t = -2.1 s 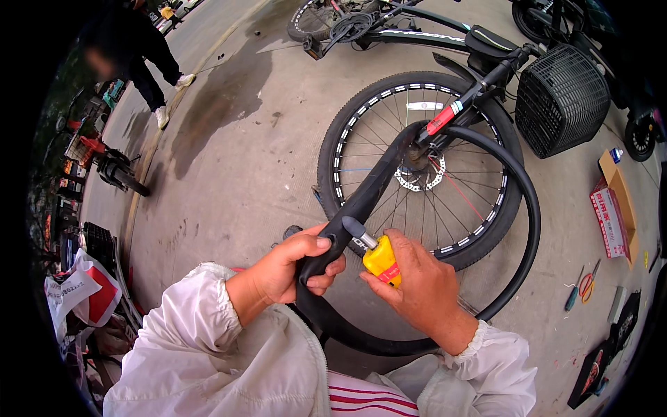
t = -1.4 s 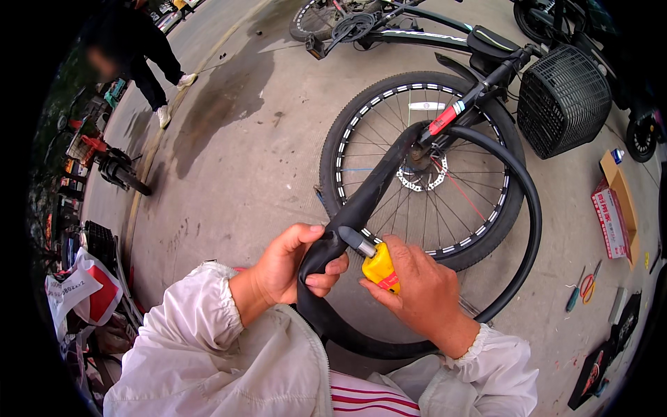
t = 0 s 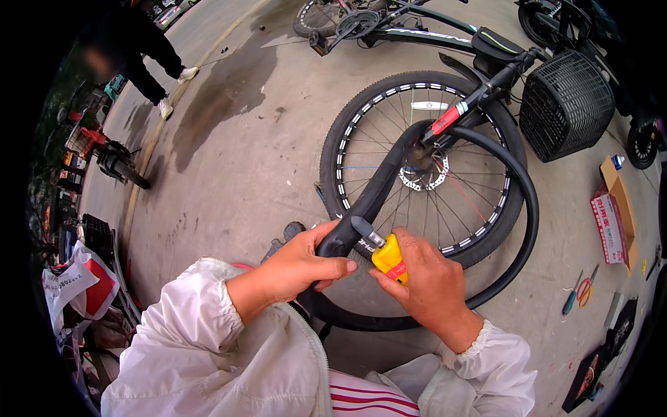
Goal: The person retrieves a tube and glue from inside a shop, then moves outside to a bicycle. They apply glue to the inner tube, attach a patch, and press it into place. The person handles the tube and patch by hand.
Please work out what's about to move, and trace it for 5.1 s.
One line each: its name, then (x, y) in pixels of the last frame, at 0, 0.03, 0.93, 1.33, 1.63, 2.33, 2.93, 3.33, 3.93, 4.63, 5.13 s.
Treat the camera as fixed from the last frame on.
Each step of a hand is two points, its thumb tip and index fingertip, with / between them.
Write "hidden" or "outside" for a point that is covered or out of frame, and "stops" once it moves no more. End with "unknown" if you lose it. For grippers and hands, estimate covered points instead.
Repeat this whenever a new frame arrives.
black bicycle inner tube: (344, 234) (344, 233) (347, 230) (347, 232) (347, 232) (346, 232) (337, 241) (340, 238) (341, 225) (325, 225) (351, 241)
yellow rotary grinder: (389, 259) (389, 258) (380, 267) (373, 274) (374, 274) (373, 274) (383, 265) (389, 254) (379, 272) (513, 268) (529, 313)
left hand: (356, 265)/(361, 237) (357, 268)/(361, 237) (360, 275)/(358, 231) (356, 276)/(354, 230) (355, 276)/(352, 228) (355, 278)/(351, 227) (358, 276)/(350, 227) (349, 263)/(358, 239) (327, 228)/(351, 234) (328, 244)/(322, 230) (339, 260)/(335, 250)
right hand: (380, 272)/(401, 230) (378, 273)/(399, 230) (373, 285)/(390, 240) (369, 293)/(384, 245) (371, 291)/(386, 245) (374, 291)/(387, 245) (379, 279)/(397, 236) (379, 270)/(403, 226) (366, 283)/(391, 238) (494, 260)/(503, 254) (517, 310)/(529, 314)

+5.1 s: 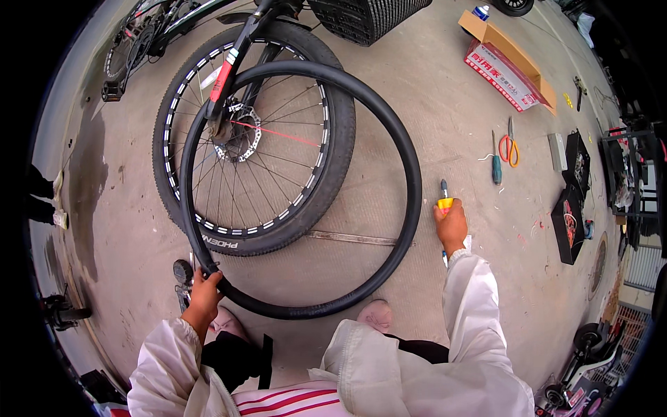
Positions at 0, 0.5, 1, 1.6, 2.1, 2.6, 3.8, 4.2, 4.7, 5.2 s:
black bicycle inner tube: (203, 256) (210, 257) (201, 238) stops
yellow rotary grinder: (446, 207) (443, 217) (447, 221) stops
foil strip of patches: hidden hidden (450, 275) (395, 208) (374, 231) (348, 230) (343, 243) (346, 249) (342, 211) (342, 211)
round patch on clear film: hidden hidden hidden hidden hidden (358, 240) (366, 237) (369, 239) (405, 220) (382, 255)
left hand: (219, 274)/(214, 266) (216, 275)/(214, 269) (239, 287)/(240, 292) (397, 249)/(399, 213) (374, 267)/(384, 260) (361, 255)/(363, 257) (352, 245)/(347, 248) (346, 244)/(347, 245) (365, 227)/(361, 215) (363, 248)/(371, 246)
right hand: (436, 208)/(453, 204) (445, 208)/(458, 206) (456, 262)/(465, 264) (421, 191)/(408, 195) (388, 212)/(375, 226) (363, 227)/(357, 226) (381, 237)/(386, 233) (382, 236)/(385, 234) (415, 232)/(424, 227) (394, 265)/(397, 258)

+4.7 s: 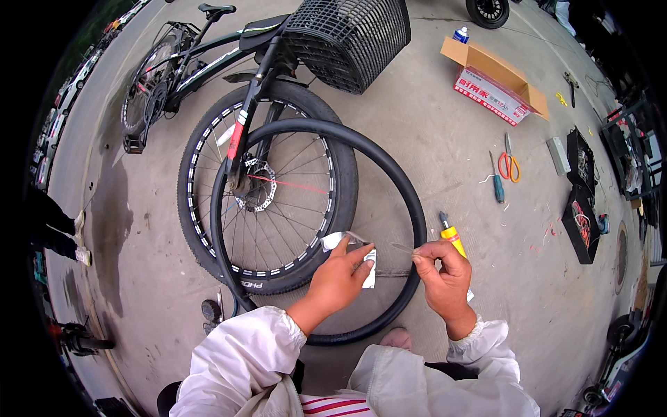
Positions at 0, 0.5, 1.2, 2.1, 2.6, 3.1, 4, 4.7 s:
round patch on clear film: (403, 250) (386, 282) (328, 267) (261, 212) (252, 218) (243, 199) (284, 202) (351, 246)
white and blue glue tube: (469, 295) (469, 295) (458, 285) (308, 281) (286, 299) (293, 272) (332, 265) (389, 239)
small blue cap: hidden hidden (453, 275) (287, 263) hidden hidden hidden hidden
left hand: (373, 260)/(369, 250) (370, 278)/(377, 276) (314, 265)/(316, 263) (238, 222)/(244, 217) (231, 230)/(238, 233) (239, 211)/(244, 221) (277, 214)/(281, 218) (342, 254)/(345, 253)
right hand: (413, 260)/(421, 254) (398, 290)/(398, 283) (458, 293)/(468, 289) (315, 279)/(295, 288) (305, 278)/(291, 291) (304, 283)/(310, 261) (341, 273)/(353, 261) (388, 248)/(386, 246)

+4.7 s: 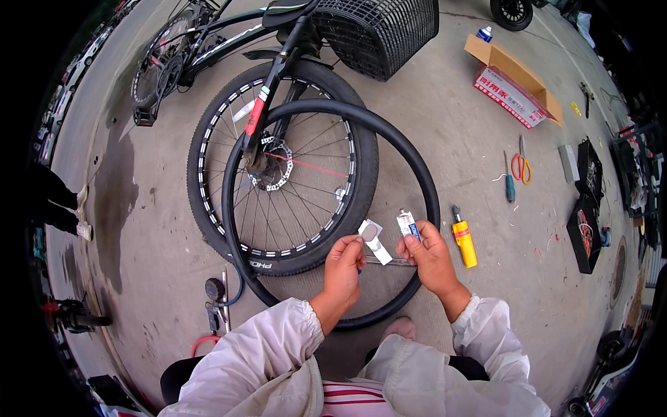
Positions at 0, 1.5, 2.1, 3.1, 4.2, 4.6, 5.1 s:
round patch on clear film: (369, 231) hidden hidden (365, 272) (362, 278) (376, 294) hidden
white and blue glue tube: (409, 227) (352, 259) (351, 260) (345, 262) (337, 265) (359, 282) (365, 279)
small blue cap: hidden (377, 246) (373, 249) (383, 261) hidden hidden hidden
left hand: (359, 239)/(361, 239) (353, 275)/(353, 269) (350, 273)/(351, 267) (346, 273)/(349, 268) (340, 276)/(346, 271) (354, 292)/(363, 287) (366, 296)/(371, 289)
right hand: (407, 236)/(405, 234) (367, 266)/(373, 253) (372, 268)/(377, 261) (378, 270)/(382, 260) (455, 291)/(455, 271) (424, 262)/(427, 249) (388, 289)/(388, 274)

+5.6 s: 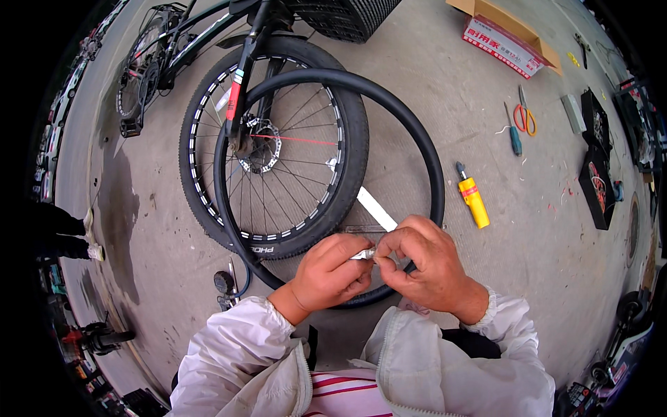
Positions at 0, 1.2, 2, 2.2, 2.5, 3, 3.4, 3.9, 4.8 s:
black bicycle inner tube: (248, 259) (248, 259) (178, 287) (193, 289) (217, 281) stops
round patch on clear film: hidden (278, 291) (208, 310) (220, 313) (236, 309) (232, 307) stops
white and blue glue tube: (362, 254) (399, 226) (246, 231) (227, 248) (243, 255) (239, 258) (227, 262) (224, 265) (215, 263)
left hand: (366, 269)/(367, 261) (279, 293)/(277, 296) (203, 309)/(200, 313) (213, 311)/(212, 313) (230, 308)/(230, 309) (227, 308)/(227, 307) stops
right hand: (385, 260)/(389, 252) (396, 215)/(381, 210) (257, 237)/(252, 229) (233, 248)/(234, 244) (246, 253)/(249, 251) (242, 259)/(241, 254) (231, 267)/(232, 264) (226, 267)/(233, 264) (219, 263)/(222, 263)

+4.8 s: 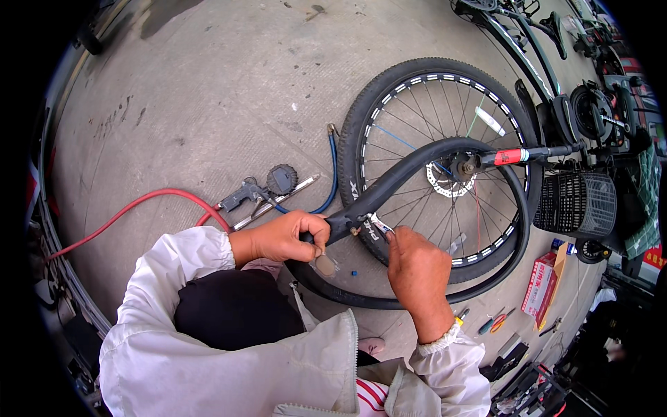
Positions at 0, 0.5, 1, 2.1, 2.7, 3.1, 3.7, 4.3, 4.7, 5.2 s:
round patch on clear film: (325, 266) (325, 265) (327, 266) (325, 261) (325, 260) (324, 259) (322, 252) (339, 247) (345, 242) (381, 213)
white and blue glue tube: (381, 225) (375, 226) (374, 223) (379, 222) (377, 225) (375, 226) (378, 273) (405, 288) (405, 288) hidden
left hand: (316, 258)/(313, 255) (315, 258)/(312, 256) (317, 262)/(314, 257) (316, 253)/(315, 251) (316, 251)/(316, 249) (315, 250)/(315, 249) (313, 241)/(311, 241) (328, 238)/(324, 242) (328, 240)/(332, 240) (320, 239)/(335, 196)
right hand: (392, 238)/(399, 246) (390, 238)/(399, 245) (398, 242)/(399, 241) (400, 247)/(400, 244) (400, 245)/(399, 241) (396, 247)/(397, 244) (389, 278)/(386, 275) (350, 266)/(348, 254) (362, 254)/(357, 251) (382, 223)/(392, 224)

